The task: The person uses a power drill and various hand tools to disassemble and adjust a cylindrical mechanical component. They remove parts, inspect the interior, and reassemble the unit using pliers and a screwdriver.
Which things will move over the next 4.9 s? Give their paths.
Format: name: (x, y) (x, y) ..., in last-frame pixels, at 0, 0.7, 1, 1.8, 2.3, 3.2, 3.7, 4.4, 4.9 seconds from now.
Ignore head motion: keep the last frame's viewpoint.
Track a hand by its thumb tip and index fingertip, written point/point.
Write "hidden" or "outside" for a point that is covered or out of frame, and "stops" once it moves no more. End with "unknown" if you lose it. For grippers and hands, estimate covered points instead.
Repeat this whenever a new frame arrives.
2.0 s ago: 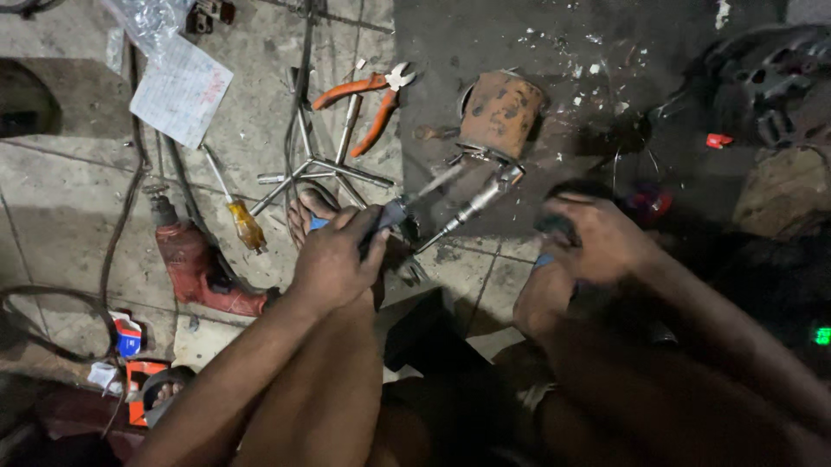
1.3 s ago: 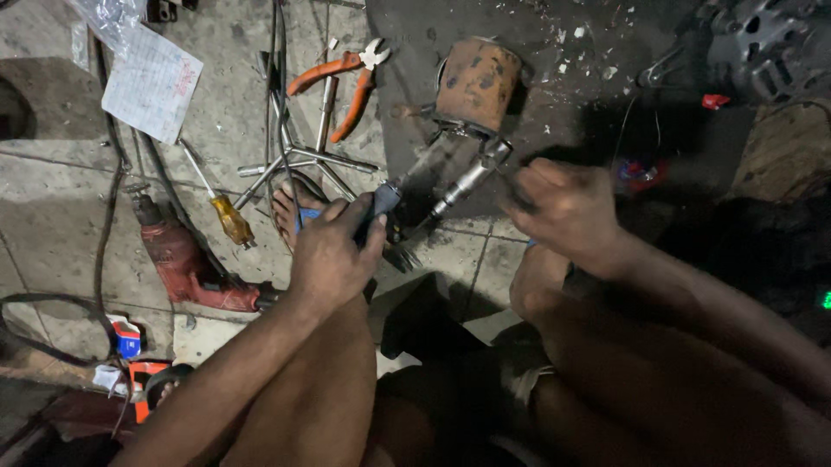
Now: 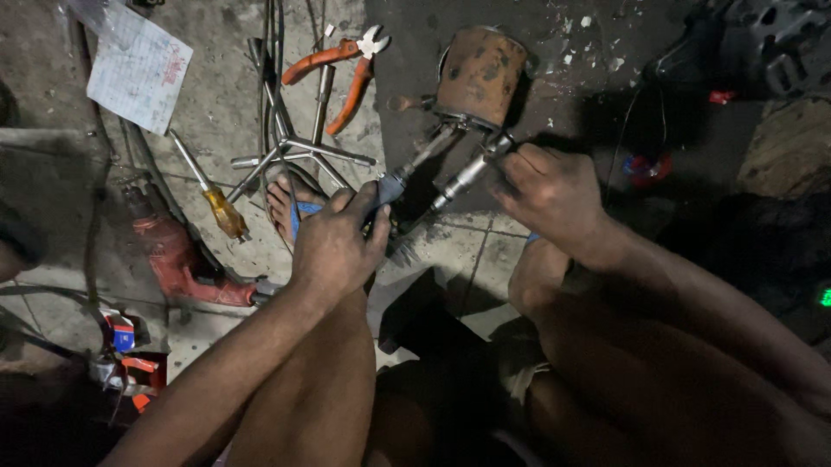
right hand: (493, 182)/(511, 178) (490, 182)/(503, 175) (488, 183)/(503, 179) (482, 179)/(499, 169) (478, 180)/(497, 167) (478, 178)/(497, 174) (472, 185)/(490, 168) (478, 186)/(502, 187) (478, 188)/(501, 188)

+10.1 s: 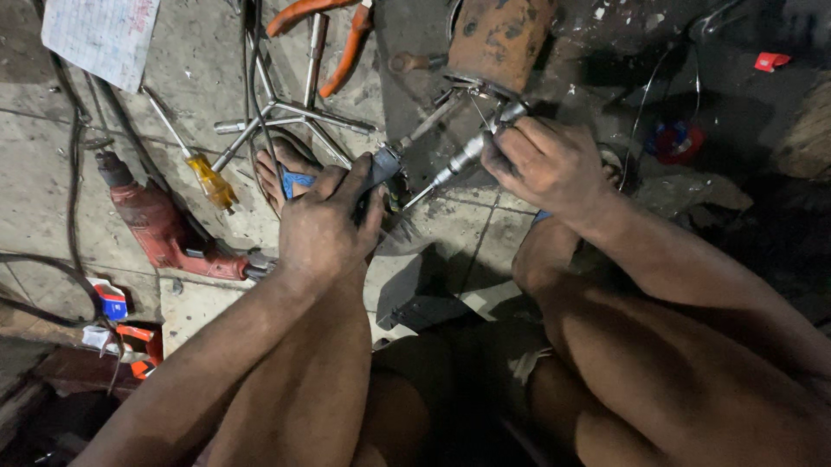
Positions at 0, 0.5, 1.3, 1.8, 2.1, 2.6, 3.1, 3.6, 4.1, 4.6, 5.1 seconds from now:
soldering iron with blue-grey handle: (384, 162) (386, 160) (386, 161) (387, 160) (387, 159) (374, 171) (375, 167) (384, 174) (392, 206) (386, 198) (378, 176)
thin solder wire: (486, 122) (486, 120) (487, 121) (474, 159) (473, 162) (480, 204) (498, 223) (515, 208) (568, 112) hidden hidden
left hand: (379, 195)/(367, 156) (378, 190)/(367, 152) (379, 193)/(367, 155) (381, 191)/(369, 154) (379, 193)/(368, 154) (363, 205)/(352, 165) (363, 200)/(352, 161) (376, 202)/(366, 170) (382, 232)/(370, 191) (380, 226)/(370, 185) (369, 204)/(359, 168)
right hand: (485, 149)/(504, 145) (487, 148)/(504, 145) (485, 148)/(504, 144) (485, 189)/(500, 179) (481, 194)/(497, 180) (487, 221)/(505, 212) (510, 229)/(517, 213) (533, 217)/(542, 204) (577, 140)/(581, 110) (537, 94)/(491, 40) (534, 77)/(492, 49)

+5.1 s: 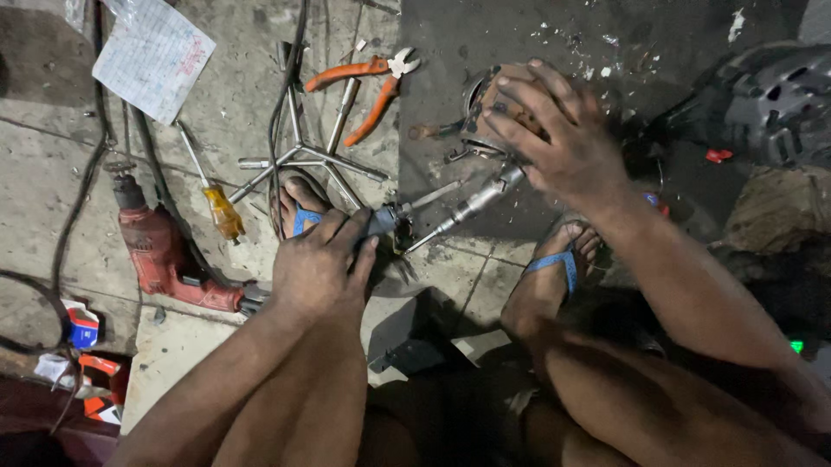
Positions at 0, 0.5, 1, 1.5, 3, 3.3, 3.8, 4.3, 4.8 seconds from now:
soldering iron with blue-grey handle: (383, 221) (379, 215) (383, 216) (393, 219) (408, 206) stops
thin solder wire: hidden hidden hidden (511, 163) (506, 185) stops
left hand: (372, 245)/(365, 212) (369, 237)/(360, 210) (371, 240)/(364, 212) (382, 246)/(375, 213) (401, 237)/(390, 204) stops
right hand: (525, 148)/(492, 122) (520, 161)/(471, 108) (534, 131)/(470, 118) (529, 193)/(541, 177) (512, 227)/(527, 211) (513, 223)/(525, 216) (514, 228)/(516, 217) stops

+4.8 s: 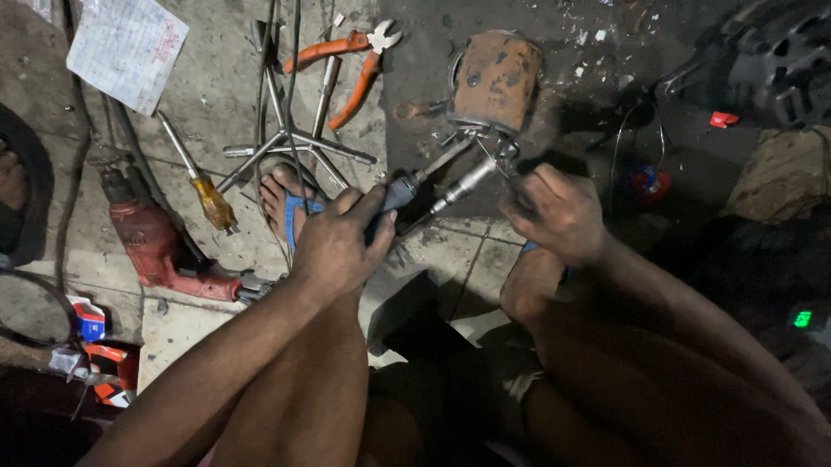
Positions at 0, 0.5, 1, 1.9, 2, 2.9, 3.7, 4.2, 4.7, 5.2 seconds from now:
soldering iron with blue-grey handle: (400, 192) (400, 191) (401, 190) (384, 221) (380, 223) (309, 171) (300, 49) (298, 39) stops
rusty cylindrical motor housing: (495, 82) (495, 82) (495, 82) (495, 82) (495, 82) (495, 82) (504, 124) (538, 257) (544, 276) (526, 284)
thin solder wire: (499, 167) (495, 164) (488, 200) (492, 246) (492, 245) hidden hidden hidden (474, 213) (474, 213)
left hand: (392, 219)/(381, 187) (391, 219)/(380, 187) (392, 220)/(381, 187) (373, 247)/(367, 210) (368, 245)/(363, 210) (311, 191)/(298, 163) (350, 118)/(331, 85) (437, 263)/(444, 226) (410, 252)/(428, 227) (407, 247)/(413, 225)
right hand: (505, 205)/(520, 194) (503, 202)/(520, 191) (508, 233)/(519, 219) (511, 268)/(495, 259) (507, 266)/(496, 258) (535, 207)/(526, 182) (501, 170)/(494, 82) (528, 311)/(546, 198) (542, 333)/(544, 217) (528, 334)/(515, 231)

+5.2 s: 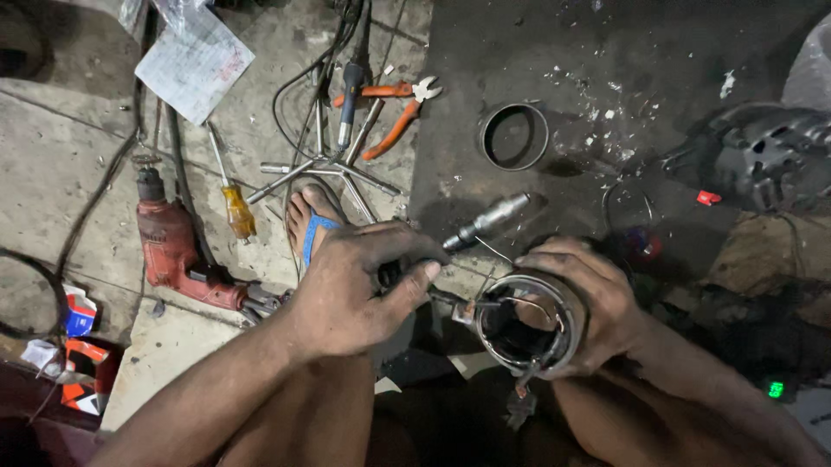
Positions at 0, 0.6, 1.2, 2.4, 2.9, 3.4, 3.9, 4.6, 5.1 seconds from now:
rusty cylindrical motor housing: (532, 322) (527, 306) (520, 303) (517, 317) (524, 334) (518, 333) (523, 323) (547, 261) (535, 296)
left hand: (428, 273)/(434, 254) (447, 306)/(454, 266) (446, 297)/(459, 268) (491, 301)/(480, 271) (424, 227)/(432, 201) (418, 234)/(414, 228) (378, 218)/(382, 201) (391, 262)/(412, 247) (370, 291)/(379, 272)
right hand: (526, 373)/(523, 273) (519, 340)/(533, 251) (507, 343)/(527, 251) (528, 376)/(500, 276) outside/(628, 410) outside/(619, 402) (596, 383)/(539, 296) (535, 314)/(533, 244) (537, 346)/(532, 236)

